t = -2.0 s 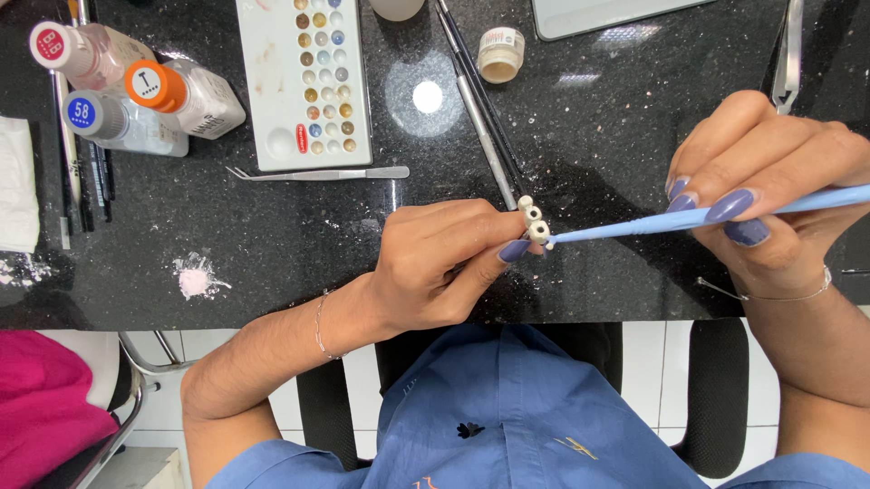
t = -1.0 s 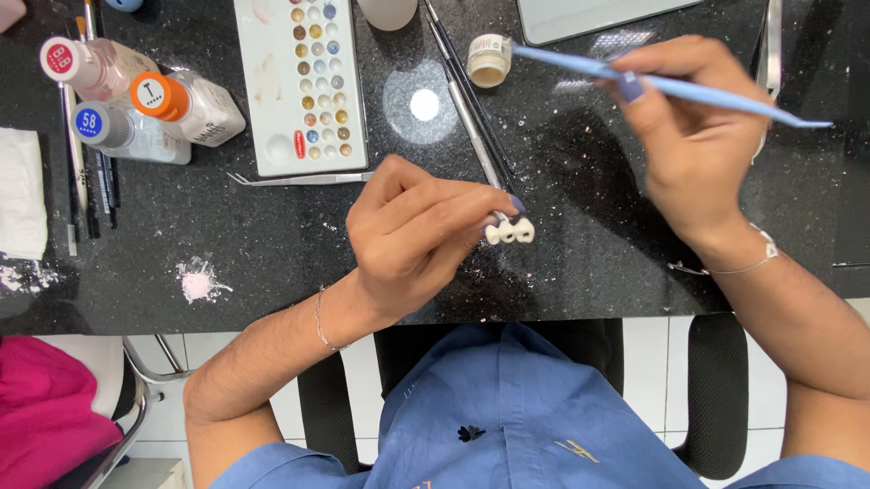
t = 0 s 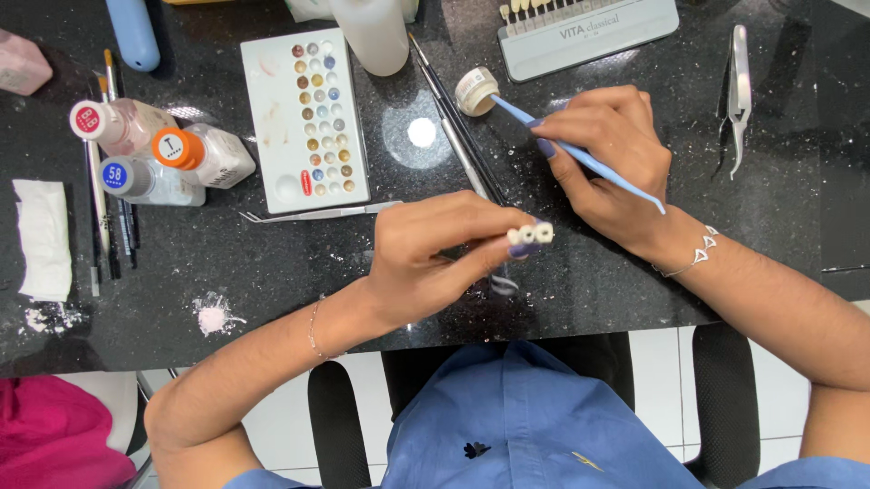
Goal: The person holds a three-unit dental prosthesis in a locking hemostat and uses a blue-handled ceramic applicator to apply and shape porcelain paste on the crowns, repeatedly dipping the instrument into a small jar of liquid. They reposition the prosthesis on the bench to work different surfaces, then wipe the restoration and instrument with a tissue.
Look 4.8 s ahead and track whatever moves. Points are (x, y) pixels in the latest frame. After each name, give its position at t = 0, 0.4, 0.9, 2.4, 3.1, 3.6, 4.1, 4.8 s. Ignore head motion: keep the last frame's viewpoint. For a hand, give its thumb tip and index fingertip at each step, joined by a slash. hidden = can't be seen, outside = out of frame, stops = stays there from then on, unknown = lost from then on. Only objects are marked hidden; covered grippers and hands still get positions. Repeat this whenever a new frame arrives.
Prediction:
white three-unit dental bridge clamped in a hemostat: (529, 235) (498, 271) (523, 273) (539, 294) (540, 296) (538, 294) (533, 295) (506, 293)
blue-handled ceramic applicator: (580, 155) (591, 164) (704, 236) (704, 247) (699, 242) (697, 230) (609, 142) (587, 147)
left hand: (517, 245)/(529, 226) (497, 250)/(498, 232) (502, 266)/(505, 248) (518, 284)/(519, 266) (517, 285)/(518, 268) (517, 285)/(518, 268) (512, 282)/(517, 265) (501, 278)/(503, 262)
right hand: (542, 144)/(539, 132) (556, 146)/(554, 137) (711, 253)/(693, 233) (732, 259)/(686, 242) (705, 252)/(670, 235) (720, 228)/(692, 209) (575, 136)/(570, 119) (560, 141)/(553, 112)

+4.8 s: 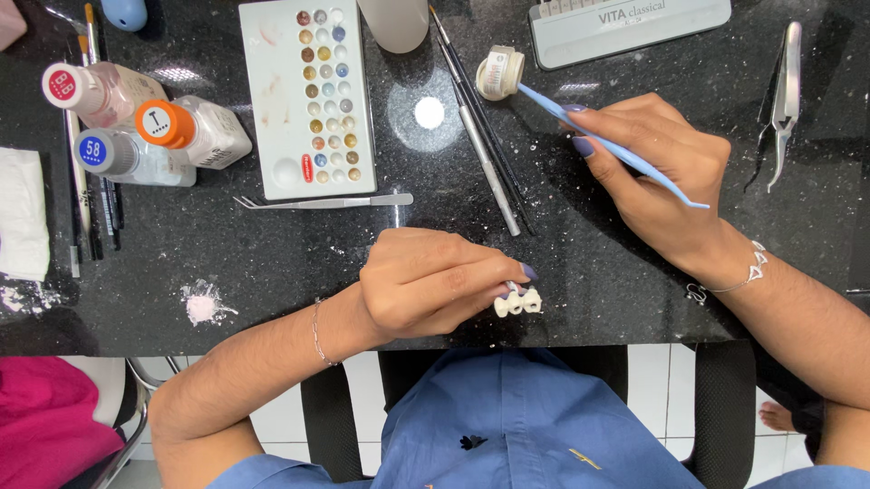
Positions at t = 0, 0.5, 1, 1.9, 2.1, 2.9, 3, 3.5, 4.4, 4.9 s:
white three-unit dental bridge clamped in a hemostat: (517, 300) (519, 266) (526, 237) (554, 265) (554, 271) (552, 273) (553, 275) stops
blue-handled ceramic applicator: (612, 147) (610, 143) (605, 145) (720, 268) (724, 268) (717, 271) (718, 274) (720, 273) (720, 274) (744, 267)
left hand: (511, 283)/(516, 268) (496, 262)/(525, 241) (504, 243)/(513, 219) (518, 272)/(533, 248) stops
right hand: (582, 138)/(579, 106) (578, 136)/(575, 110) (575, 137)/(569, 110) (761, 291)/(734, 259) (768, 292)/(743, 256) (752, 290)/(725, 259) (749, 289)/(722, 260) (756, 294)/(737, 259) (749, 297)/(736, 260) (791, 300)/(764, 247)

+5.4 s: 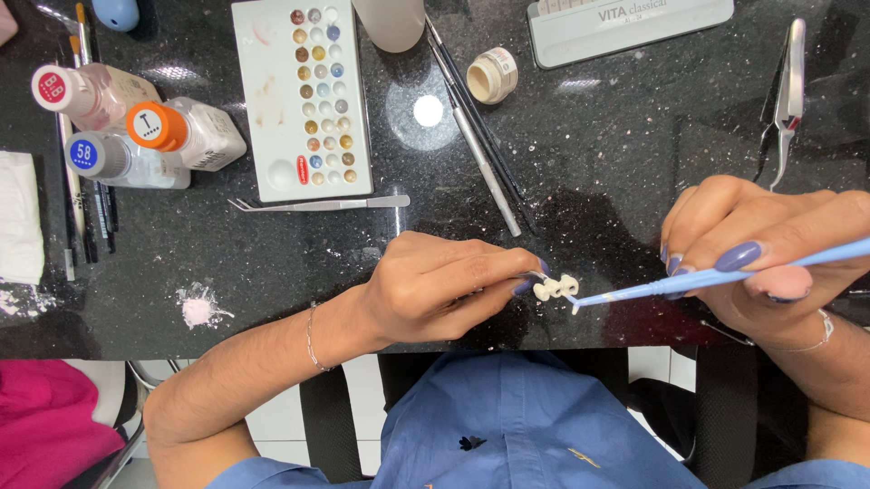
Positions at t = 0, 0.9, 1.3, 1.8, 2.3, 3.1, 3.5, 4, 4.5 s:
right hand: (782, 302)/(752, 246) (784, 296)/(748, 244) (785, 295)/(747, 246) (787, 294)/(745, 247) (786, 296)/(746, 248) (777, 299)/(745, 249) (790, 297)/(752, 249) (786, 300)/(745, 257) (770, 309)/(724, 271)

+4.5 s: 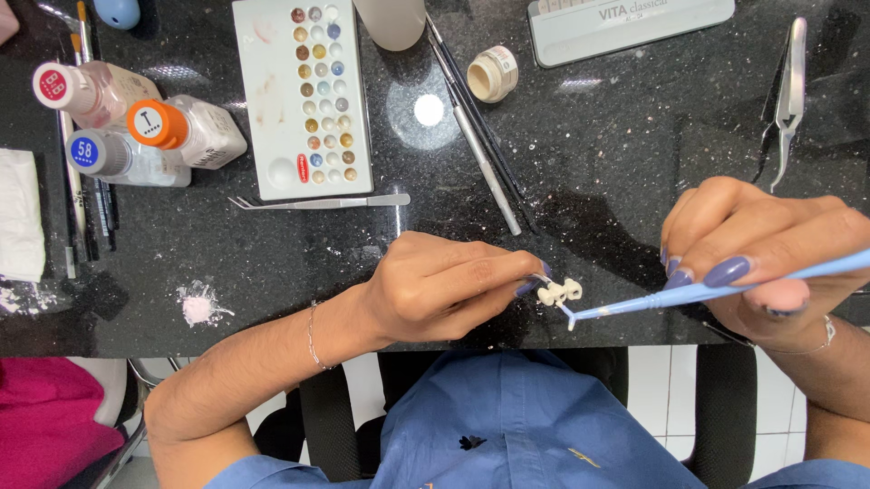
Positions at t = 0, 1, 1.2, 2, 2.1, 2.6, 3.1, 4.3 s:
blue-handled ceramic applicator: (734, 285) (730, 250) (731, 252) stops
right hand: (770, 308)/(724, 271) (754, 264)/(707, 239) (758, 268)/(708, 243) (759, 272)/(713, 247) (756, 271)/(713, 245) (757, 273)/(712, 244) (753, 274)/(709, 245) (760, 265)/(716, 246)

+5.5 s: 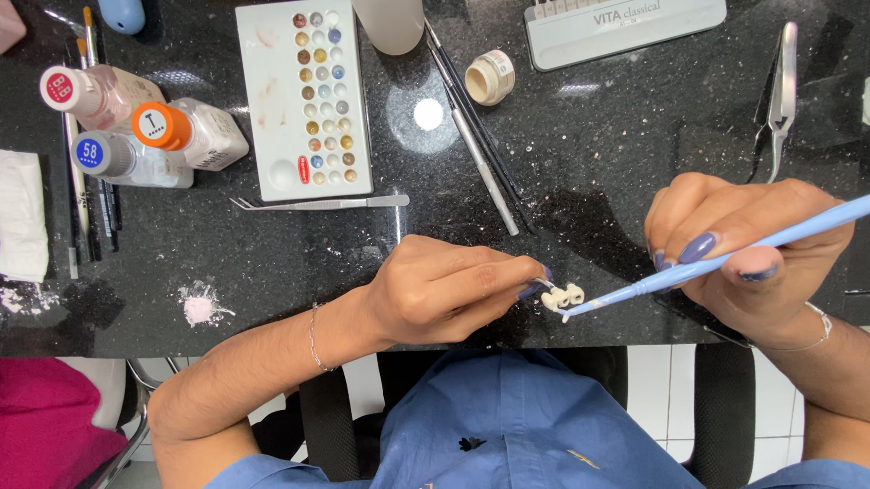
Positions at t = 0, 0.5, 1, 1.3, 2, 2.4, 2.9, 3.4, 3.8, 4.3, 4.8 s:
white three-unit dental bridge clamped in a hemostat: (560, 296) (560, 293) (556, 288) (552, 282) (552, 284) (553, 285) (552, 284) (551, 282) (538, 249) (526, 197) (527, 197)
blue-handled ceramic applicator: (727, 259) (729, 253) (728, 269) (721, 275) (718, 265) (718, 267) (716, 260) (717, 254) (743, 226) (717, 239) (712, 269)
left hand: (517, 284)/(531, 264) (518, 284)/(532, 265) (516, 280)/(530, 260) (512, 277)/(526, 256) (512, 278)/(525, 257) (513, 279)/(527, 256) (513, 277)/(526, 256) (513, 278)/(527, 256) (506, 264)/(523, 244) (505, 261)/(525, 236) (506, 255)/(524, 233)
right hand: (748, 269)/(707, 247) (751, 267)/(705, 243) (755, 289)/(731, 260) (720, 287)/(703, 270) (726, 276)/(699, 263) (720, 278)/(696, 265) (722, 272)/(703, 252) (723, 262)/(711, 243) (760, 235)/(766, 213) (718, 247)/(727, 224) (687, 270)/(691, 254)

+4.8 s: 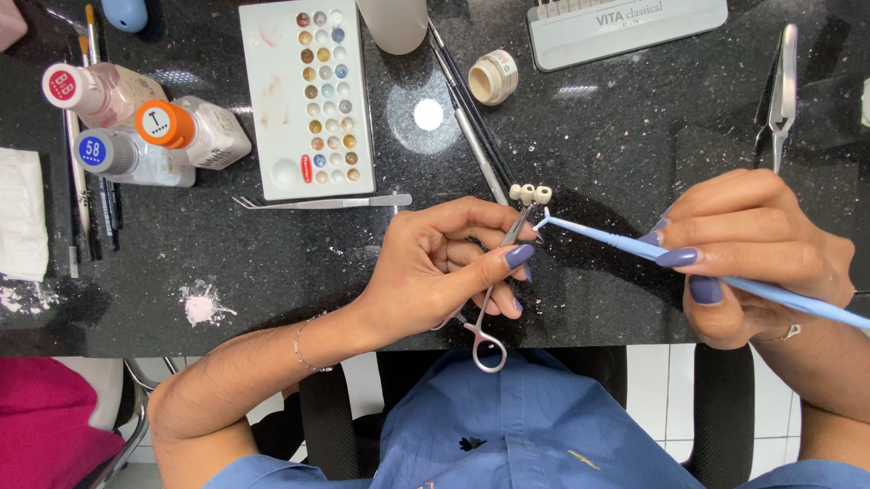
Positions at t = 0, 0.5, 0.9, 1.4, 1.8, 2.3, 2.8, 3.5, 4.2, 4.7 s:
white three-unit dental bridge clamped in a hemostat: (529, 197) (529, 198) (529, 198) (542, 232) (497, 226) (508, 198) (462, 181) (465, 176) (491, 193) (490, 198)
blue-handled ceramic applicator: (714, 269) (710, 268) (712, 271) (718, 163) (619, 141) (609, 130) (584, 170) (613, 156) (609, 187) (635, 220)
small open jar of beige paste: (493, 77) (493, 77) (493, 77) (493, 77) (493, 77) (493, 77) (493, 77) (494, 85) (503, 118) (509, 157)
left hand: (508, 254)/(526, 233) (509, 256)/(525, 233) (508, 257)/(524, 233) (511, 262)/(523, 238) (509, 260)/(529, 234) (510, 253)/(535, 239) (480, 239)/(495, 228) (482, 233)/(496, 218) (497, 248)/(513, 234) (494, 251)/(511, 237)
right hand: (689, 269)/(692, 254) (680, 261)/(684, 252) (692, 267)/(695, 253) (704, 186)/(693, 158) (598, 149)/(588, 130) (586, 135)/(577, 113) (553, 169)/(546, 143) (571, 148)/(567, 122) (564, 168)/(557, 153) (580, 198)/(573, 188)

